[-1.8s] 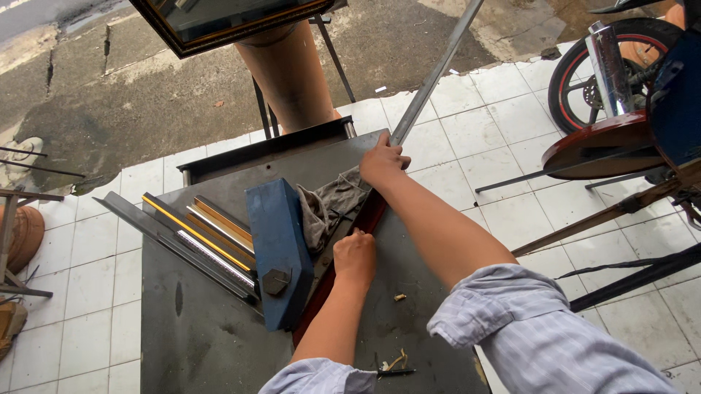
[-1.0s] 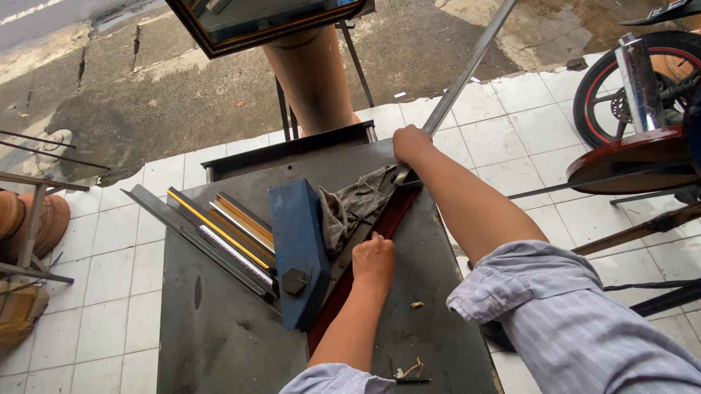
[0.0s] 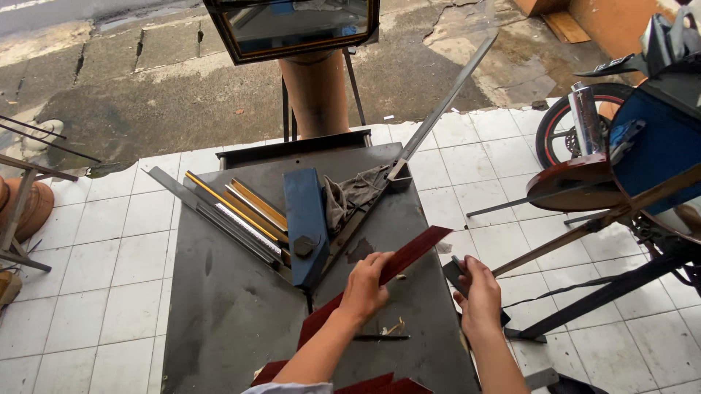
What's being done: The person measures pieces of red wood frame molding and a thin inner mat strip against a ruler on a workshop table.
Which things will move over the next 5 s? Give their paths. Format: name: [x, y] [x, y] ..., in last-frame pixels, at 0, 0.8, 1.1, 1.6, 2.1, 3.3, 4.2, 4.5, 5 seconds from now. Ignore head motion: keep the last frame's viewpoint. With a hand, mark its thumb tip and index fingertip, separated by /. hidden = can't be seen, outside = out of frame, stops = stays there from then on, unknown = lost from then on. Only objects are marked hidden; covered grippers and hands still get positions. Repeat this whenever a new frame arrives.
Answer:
red molding piece with tan underside: [372, 279] outside outside hidden outside outside outside outside outside
left hand: [379, 284]/[392, 252] outside outside outside outside outside/[77, 387] outside outside outside
right hand: [472, 261]/[466, 260] [244, 331]/[225, 342] [198, 351]/outside outside outside [319, 344]/[319, 327] [392, 374]/[388, 356] outside outside/[364, 384]

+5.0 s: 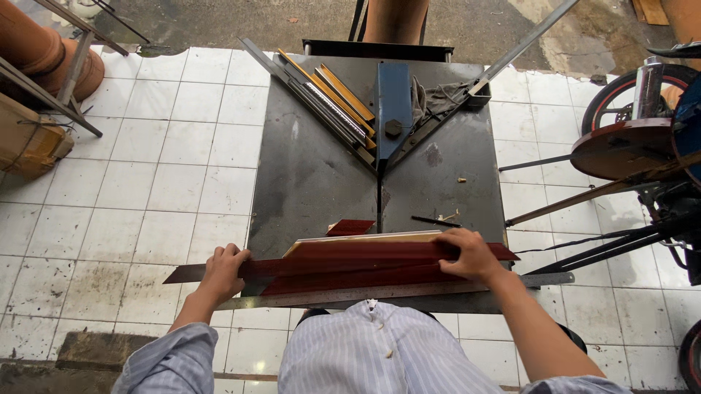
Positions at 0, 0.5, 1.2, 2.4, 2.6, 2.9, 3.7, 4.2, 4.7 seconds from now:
red molding piece with tan underside: [367, 239] [367, 239] [367, 239] [375, 286] [390, 295] stops
long red molding strip: [307, 266] [311, 264] [276, 225] [278, 229] [287, 215] [318, 145] [316, 117] [319, 121] [321, 109]
medium red molding strip: [400, 253] [403, 227] [375, 277] [352, 281] stops
left hand: [238, 282]/[248, 259] [254, 284]/[261, 261] [215, 262]/[214, 236] [222, 253]/[225, 228] [230, 228]/[238, 204] [288, 169]/[272, 150] [357, 163]/[334, 142] [358, 167]/[339, 143] [359, 152]/[341, 129]
right hand: [439, 263]/[434, 239] [438, 247]/[437, 224] [417, 283]/[410, 263] [422, 254]/[430, 226] [414, 235]/[408, 201] [375, 218]/[388, 205] [442, 189]/[444, 171] [445, 189]/[444, 170] [444, 176]/[441, 157]

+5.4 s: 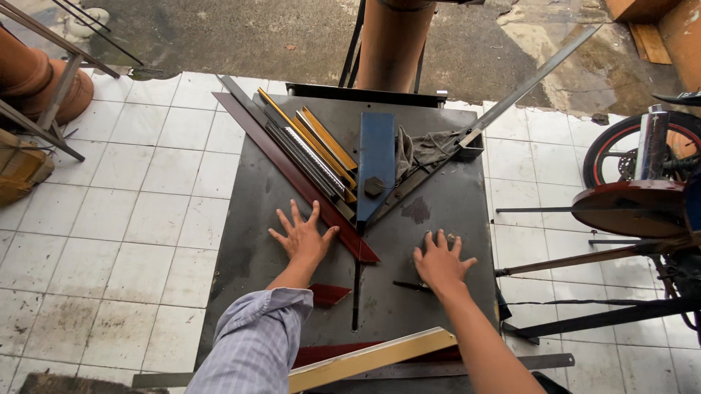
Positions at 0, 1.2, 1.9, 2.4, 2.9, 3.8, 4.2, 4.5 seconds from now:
long red molding strip: [296, 177] [295, 173] [295, 173] [295, 173] [295, 173] [280, 223] [251, 259] [316, 300]
small red molding offcut: [329, 294] [519, 248] hidden hidden hidden hidden hidden hidden
left hand: [335, 229]/[316, 202] [514, 257]/[520, 246] [513, 235]/[509, 218] [511, 233]/[506, 214] [433, 274]/[420, 291] [301, 256]/[317, 254] [308, 278]/[306, 265] [357, 302]/[359, 270]
right hand: [420, 252]/[429, 237] [530, 253]/[543, 261] [471, 216]/[470, 213] [473, 218]/[469, 221] [560, 225]/[545, 249] [408, 305]/[409, 319] [360, 296]/[368, 293] [431, 267]/[409, 264]

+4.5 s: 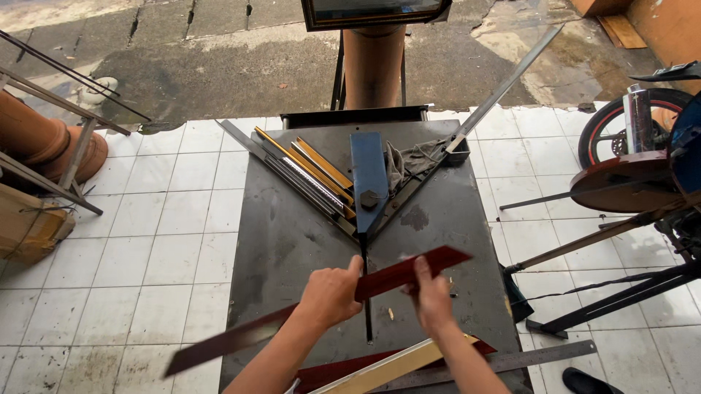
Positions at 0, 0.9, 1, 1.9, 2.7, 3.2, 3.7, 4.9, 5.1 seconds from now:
long red molding strip: [320, 309] [378, 248] [380, 247] [385, 236] [385, 206] [386, 218] [412, 229] [405, 334] [405, 334]
short red molding offcut: hidden hidden hidden hidden hidden hidden [299, 329] [428, 340] [507, 306]
left hand: [356, 303]/[353, 271] [331, 326]/[320, 298] [331, 325]/[320, 296] [334, 304]/[337, 286] [333, 263]/[332, 252] [332, 285]/[330, 276] [279, 359]/[283, 328] [399, 365]/[411, 324] [469, 320]/[490, 288]
right hand: [420, 259]/[402, 262] [412, 209]/[427, 196] [416, 204]/[430, 192] [401, 234]/[403, 214] [417, 205]/[402, 184] [417, 223]/[402, 202] [418, 261]/[405, 237] [452, 336]/[459, 322] [538, 300]/[541, 301]

